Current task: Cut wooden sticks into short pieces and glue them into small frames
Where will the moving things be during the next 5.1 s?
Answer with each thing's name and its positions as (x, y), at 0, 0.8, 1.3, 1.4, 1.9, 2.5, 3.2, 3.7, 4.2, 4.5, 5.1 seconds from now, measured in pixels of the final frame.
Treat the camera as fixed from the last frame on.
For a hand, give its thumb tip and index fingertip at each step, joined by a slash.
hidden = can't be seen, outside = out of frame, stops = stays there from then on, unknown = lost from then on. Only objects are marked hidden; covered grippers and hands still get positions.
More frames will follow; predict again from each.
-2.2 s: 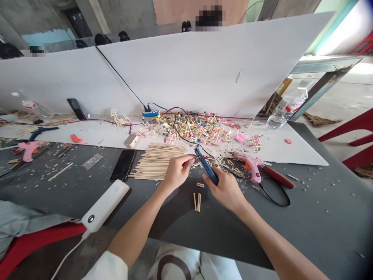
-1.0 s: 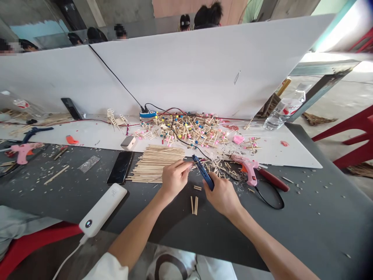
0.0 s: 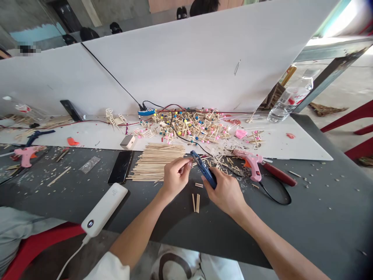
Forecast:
dark blue cutting pliers: (204, 170) (205, 170) (214, 163) (219, 164) (225, 164) (212, 165) (212, 166) (211, 170) stops
short wooden stick piece: (192, 161) (193, 162) (194, 161) (195, 162) (201, 166) (199, 164) (200, 166) (198, 163) stops
left hand: (192, 163)/(195, 162) (193, 165)/(196, 164) (192, 165)/(196, 162) (193, 165)/(196, 162) (199, 169)/(201, 167) (196, 168)/(200, 166) (196, 170)/(200, 168) (194, 166)/(198, 163) (192, 166)/(199, 162) (193, 166)/(201, 162) (196, 166)/(201, 162)
right hand: (204, 177)/(207, 174) (205, 177)/(208, 177) (206, 171)/(215, 180) (208, 169)/(216, 177) (216, 162)/(218, 168) (204, 169)/(205, 174) (203, 172)/(207, 181) (202, 174)/(207, 178) stops

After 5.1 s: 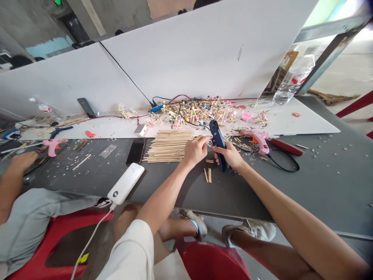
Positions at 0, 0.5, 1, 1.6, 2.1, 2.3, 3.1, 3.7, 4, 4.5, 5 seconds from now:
dark blue cutting pliers: (219, 142) (220, 142) (220, 142) (227, 135) (233, 134) (229, 135) (235, 133) (248, 129) stops
short wooden stick piece: (210, 138) (210, 137) (211, 138) (213, 139) (216, 140) (216, 145) hidden hidden hidden hidden hidden
left hand: (206, 141)/(211, 138) (206, 141)/(211, 138) (208, 141)/(212, 139) (210, 142)/(214, 142) (210, 143)/(216, 144) (213, 144)/(217, 145) (218, 153)/(213, 159) (210, 161)/(209, 161) (212, 151)/(211, 152) (215, 150)/(213, 153) (224, 148)/(220, 153)
right hand: (211, 147)/(216, 151) (213, 146)/(217, 151) (212, 146)/(217, 151) (219, 141)/(223, 149) (220, 143)/(223, 143) (219, 144)/(222, 143) (220, 143)/(225, 142) (231, 136)/(236, 134) (228, 137)/(232, 135) stops

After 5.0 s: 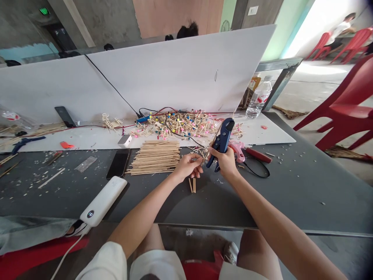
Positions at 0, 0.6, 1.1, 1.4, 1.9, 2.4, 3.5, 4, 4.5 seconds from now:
dark blue cutting pliers: (223, 140) (221, 140) (222, 141) (222, 139) (213, 142) (203, 144) (201, 159) (200, 161) (199, 162)
long thin wooden stick: (212, 141) (213, 139) (214, 141) (213, 140) (198, 128) (201, 130) (206, 139) (206, 142) (205, 142)
left hand: (205, 158)/(202, 163) (205, 160)/(203, 165) (207, 163)/(203, 166) (206, 162)/(202, 166) (192, 148)/(192, 152) (192, 149)/(193, 154) (191, 157)/(192, 164) stops
right hand: (209, 147)/(212, 148) (208, 148)/(211, 147) (209, 147)/(211, 148) (209, 147)/(211, 147) (209, 150)/(214, 153) (207, 148)/(210, 159) (200, 163)/(208, 170) (200, 169)/(207, 170) (201, 169)/(206, 169)

